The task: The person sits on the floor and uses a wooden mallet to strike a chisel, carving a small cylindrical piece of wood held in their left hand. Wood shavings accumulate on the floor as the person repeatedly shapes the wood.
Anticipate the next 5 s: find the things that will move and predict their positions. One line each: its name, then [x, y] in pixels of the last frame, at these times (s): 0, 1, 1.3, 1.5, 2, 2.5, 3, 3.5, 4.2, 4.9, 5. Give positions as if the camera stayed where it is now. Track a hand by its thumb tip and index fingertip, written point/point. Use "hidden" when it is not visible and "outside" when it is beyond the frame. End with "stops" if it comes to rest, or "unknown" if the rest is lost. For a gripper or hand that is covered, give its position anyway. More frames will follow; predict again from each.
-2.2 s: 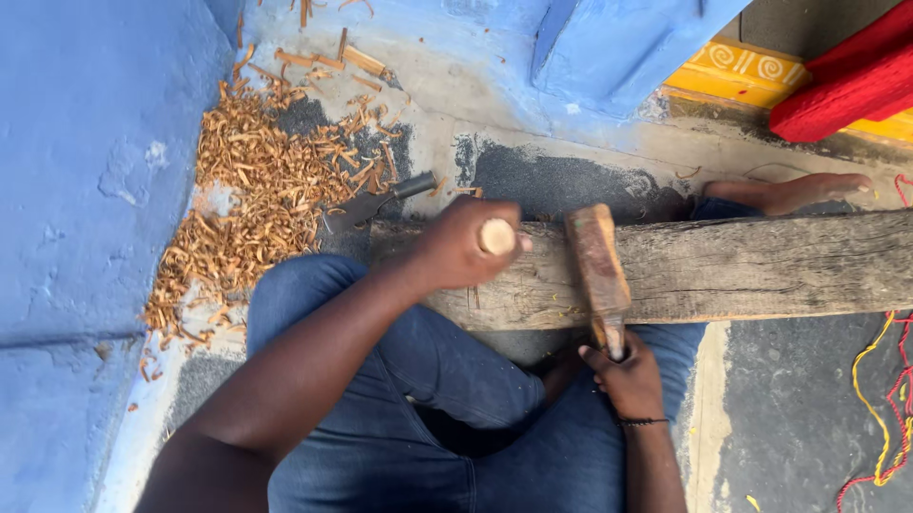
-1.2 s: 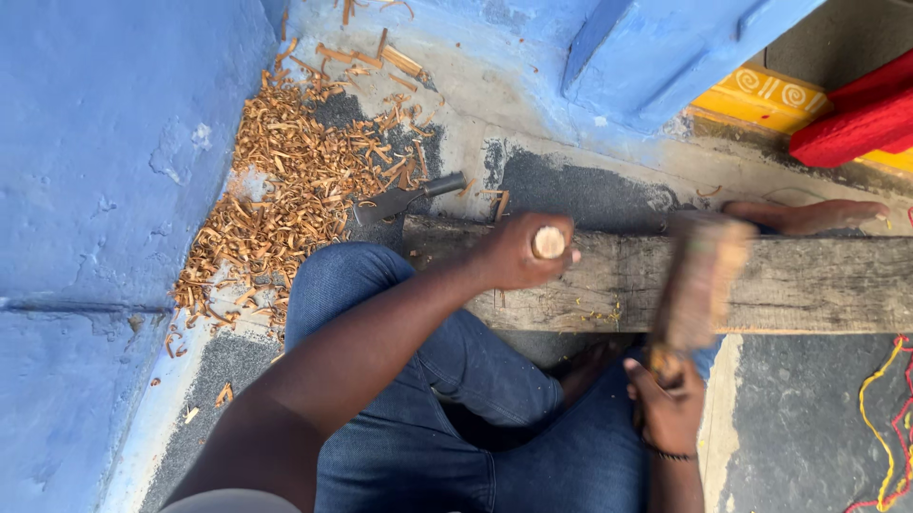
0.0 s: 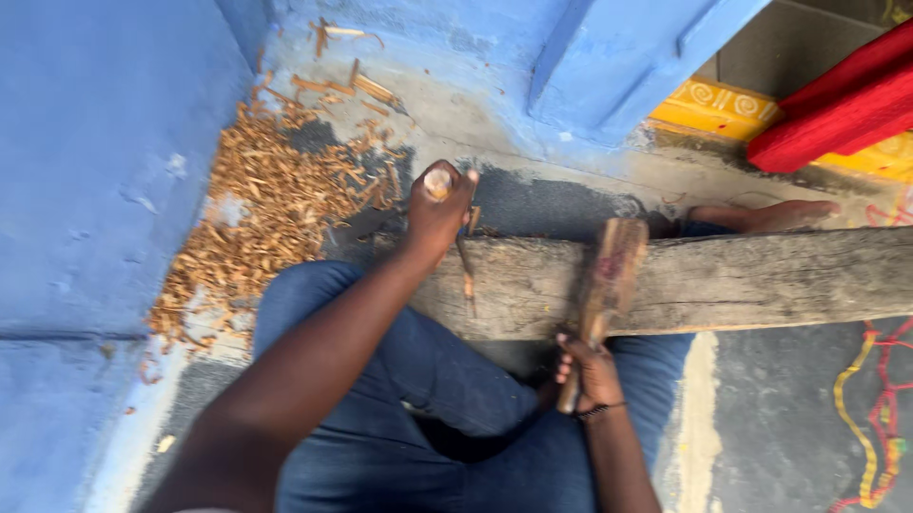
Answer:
chisel with round wooden handle: [447, 207] [535, 267] [538, 270] [545, 272] [547, 278] [549, 279] [542, 273] [488, 254] [496, 267] [494, 253] [494, 251]
wooden mallet: [605, 299] [583, 295] [627, 295] [768, 393] [606, 287] [819, 386] [651, 289] [580, 300] [592, 305] [902, 275] [872, 296]
left hand: [479, 177]/[463, 195] [570, 291]/[546, 281] [571, 294]/[545, 280] [573, 291]/[550, 280] [571, 295]/[558, 283] [570, 294]/[558, 278] [564, 291]/[546, 279] [525, 264]/[500, 262] [524, 280]/[504, 274] [522, 269]/[500, 265] [522, 266]/[502, 260]
right hand: [560, 338]/[565, 339] [549, 337]/[554, 341] [574, 348]/[582, 346] [699, 363]/[700, 366] [657, 353]/[665, 361] [796, 370]/[793, 378] [593, 352]/[607, 360] [549, 356]/[559, 359] [558, 370]/[568, 368] [785, 276]/[807, 270] [720, 262]/[733, 254]

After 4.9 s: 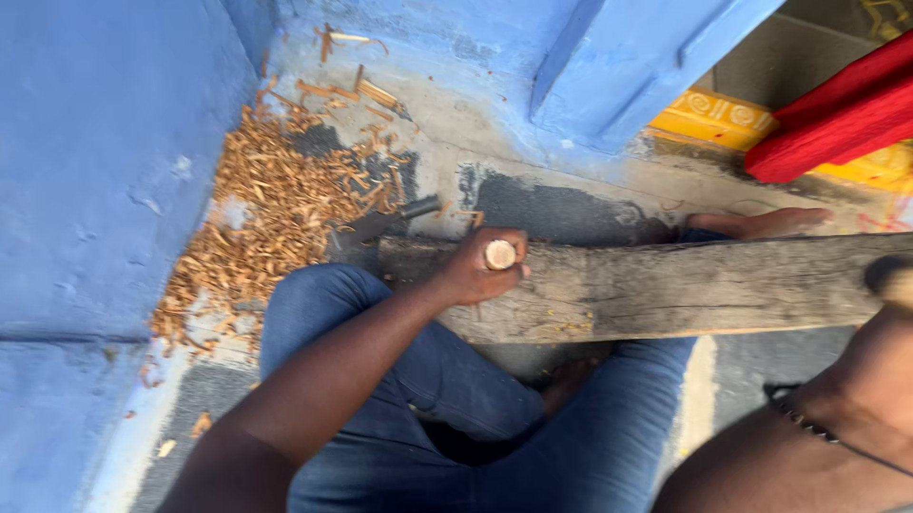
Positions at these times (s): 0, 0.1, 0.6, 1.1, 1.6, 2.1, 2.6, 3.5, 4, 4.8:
chisel with round wooden handle: [499, 256] [499, 255] [484, 227] [443, 224] [500, 257] [538, 288] [555, 291] [543, 287] [516, 244] [548, 301]
wooden mallet: [892, 281] [863, 301] [584, 318] [570, 305] [562, 299] [708, 308] [823, 411] [598, 296] [621, 321] [589, 310]
left hand: [527, 273]/[505, 269] [526, 269]/[507, 264] [517, 230]/[502, 238] [478, 201]/[463, 217] [535, 270]/[514, 268] [570, 306]/[544, 293] [577, 307]/[561, 294] [567, 306]/[556, 291] [547, 262]/[522, 262] [572, 321]/[551, 307]
right hand: [781, 281]/[802, 276] [719, 267]/[731, 259] [540, 362]/[553, 367] [538, 344]/[544, 350] [532, 338]/[537, 344] [614, 353]/[623, 351] [794, 371]/[803, 381] [624, 353]/[643, 354] [575, 369]/[584, 366] [555, 362]/[566, 361]

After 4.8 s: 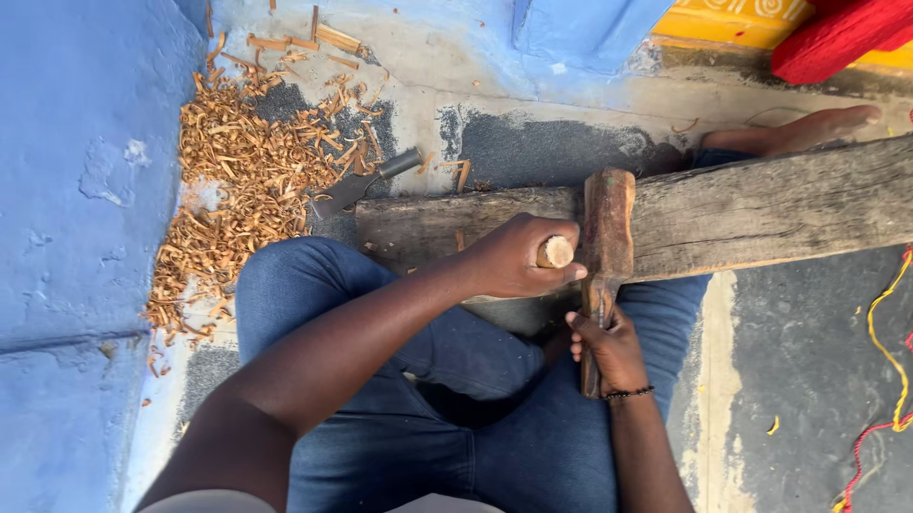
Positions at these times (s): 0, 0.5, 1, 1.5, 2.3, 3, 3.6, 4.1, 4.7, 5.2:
chisel with round wooden handle: [553, 254] [561, 253] [597, 264] [585, 258] [579, 250] [559, 265] [440, 197] [488, 242] [490, 245] [493, 250]
wooden mallet: [605, 256] [614, 256] [646, 271] [681, 287] [671, 271] [667, 264] [589, 270] [583, 268] stops
left hand: [582, 275]/[558, 260] [590, 275]/[566, 260] [612, 290]/[602, 273] [608, 280]/[591, 262] [603, 280]/[594, 255] [582, 282]/[567, 265] [483, 207]/[474, 200] [527, 249]/[507, 246] [523, 260]/[507, 254] [527, 267]/[509, 263]
right hand: [569, 315]/[581, 313] [576, 315]/[587, 310] [867, 328]/outside [654, 341]/[684, 346] [645, 334]/[681, 334] [641, 322]/[660, 317] [561, 325]/[565, 323] [552, 323]/[556, 320] [550, 321]/[554, 319] [551, 323]/[561, 316]

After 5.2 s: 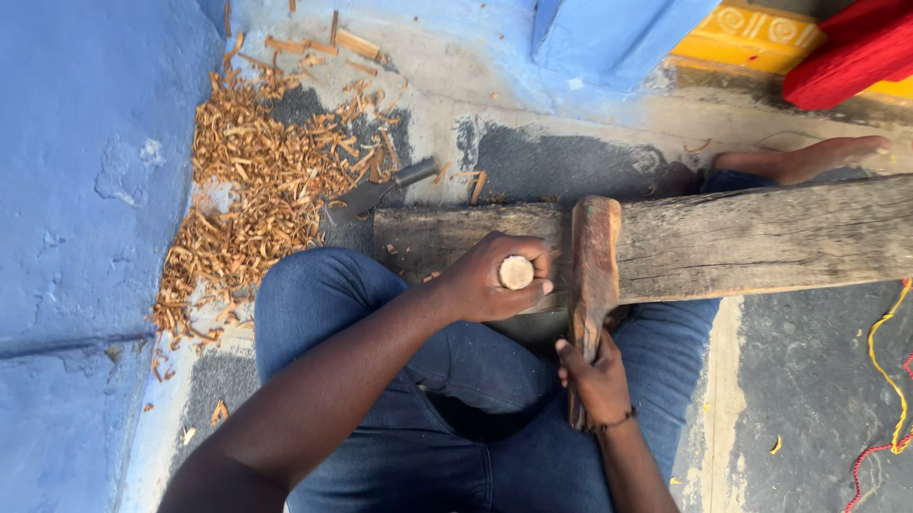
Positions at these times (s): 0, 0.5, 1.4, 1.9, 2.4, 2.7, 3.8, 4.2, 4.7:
chisel with round wooden handle: [515, 272] [530, 276] [437, 172] [494, 234] [492, 238] [503, 245] [482, 198] [536, 248] [551, 255]
wooden mallet: [592, 282] outside [599, 280] [577, 259] [738, 291] [722, 329] [601, 261] [595, 246] [671, 248]
left hand: [550, 291]/[531, 285] [560, 294]/[541, 286] [478, 147]/[468, 159] [536, 247]/[515, 246] [530, 248]/[510, 248] [539, 257]/[517, 256] [528, 190]/[513, 200] [566, 267]/[543, 255] [579, 274]/[559, 262]
right hand: [562, 342]/[572, 335] outside [557, 329]/[565, 335] [549, 318]/[555, 316] [599, 338]/[611, 326] [594, 336]/[605, 332] [568, 324]/[578, 324] [559, 302]/[568, 304] [599, 309]/[611, 308]

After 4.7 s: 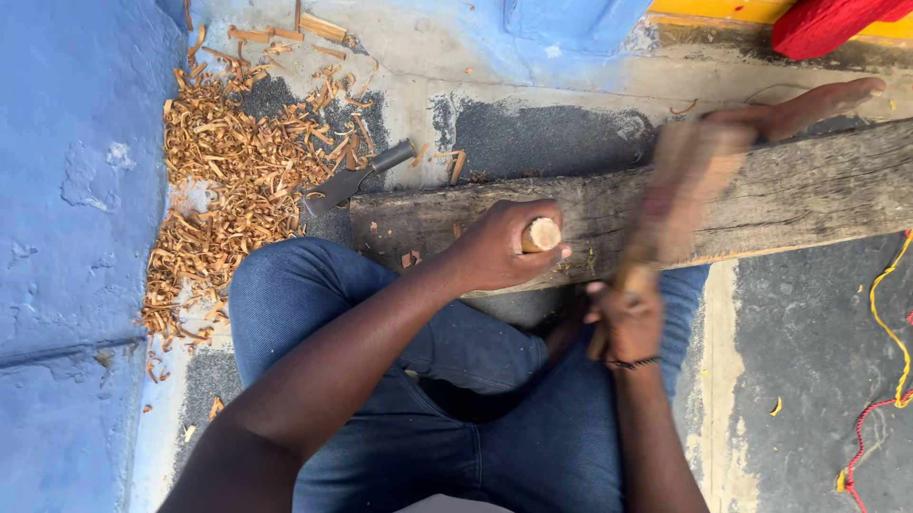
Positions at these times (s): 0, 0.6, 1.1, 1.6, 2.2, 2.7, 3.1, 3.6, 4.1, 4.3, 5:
chisel with round wooden handle: [539, 235] [557, 244] [568, 240] [540, 281] [566, 251] [570, 241] [573, 237] [566, 232] [521, 262] [427, 150] [456, 198]
wooden mallet: [671, 221] [842, 319] [901, 360] [690, 233] [813, 261] [748, 261] [702, 262] outside [722, 258] [692, 244] [559, 245]
left hand: [569, 254]/[547, 242] [580, 263]/[568, 241] [585, 266]/[575, 246] [560, 298]/[546, 279] [589, 276]/[575, 253] [589, 275]/[579, 250] [592, 268]/[581, 244] [582, 265]/[575, 240] [545, 277]/[529, 260] [478, 160]/[459, 159] [497, 210]/[474, 212]
right hand: [595, 287]/[608, 285] [729, 297]/[739, 302] outside [633, 299]/[674, 298] [674, 298]/[692, 309] outside/[908, 349] [627, 329]/[649, 343] [855, 327]/[852, 333] [629, 312]/[645, 320] [616, 311]/[634, 318] [564, 320]/[596, 304]

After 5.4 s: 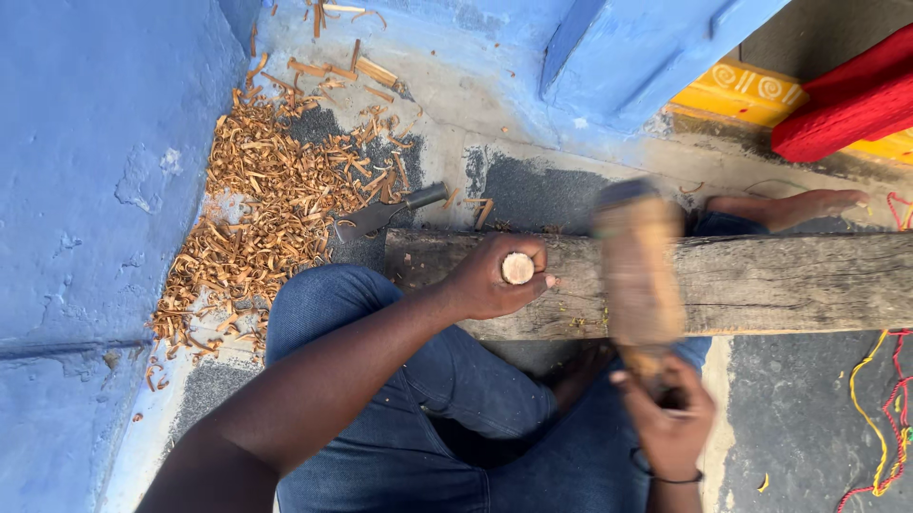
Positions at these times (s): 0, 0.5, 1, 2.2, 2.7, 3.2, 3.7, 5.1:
chisel with round wooden handle: [516, 269] [526, 278] [490, 235] [522, 243] [530, 289] [492, 250] [516, 286] [502, 272]
wooden mallet: [642, 289] [841, 331] [678, 322] [751, 316] [897, 361] [639, 303] outside [602, 301]
left hand: [551, 282]/[526, 281] [557, 293]/[537, 290] [531, 225]/[513, 238] [559, 249]/[534, 255] [564, 304]/[537, 297] [538, 260]/[522, 265] [550, 302]/[527, 297] [539, 277]/[506, 276]
right hand: [625, 373]/[651, 362] [703, 318]/[721, 307] [592, 371]/[612, 372] [639, 364]/[662, 374] [821, 327]/[813, 333] [610, 367]/[633, 357] [845, 327]/[900, 314] [571, 349]/[576, 352]

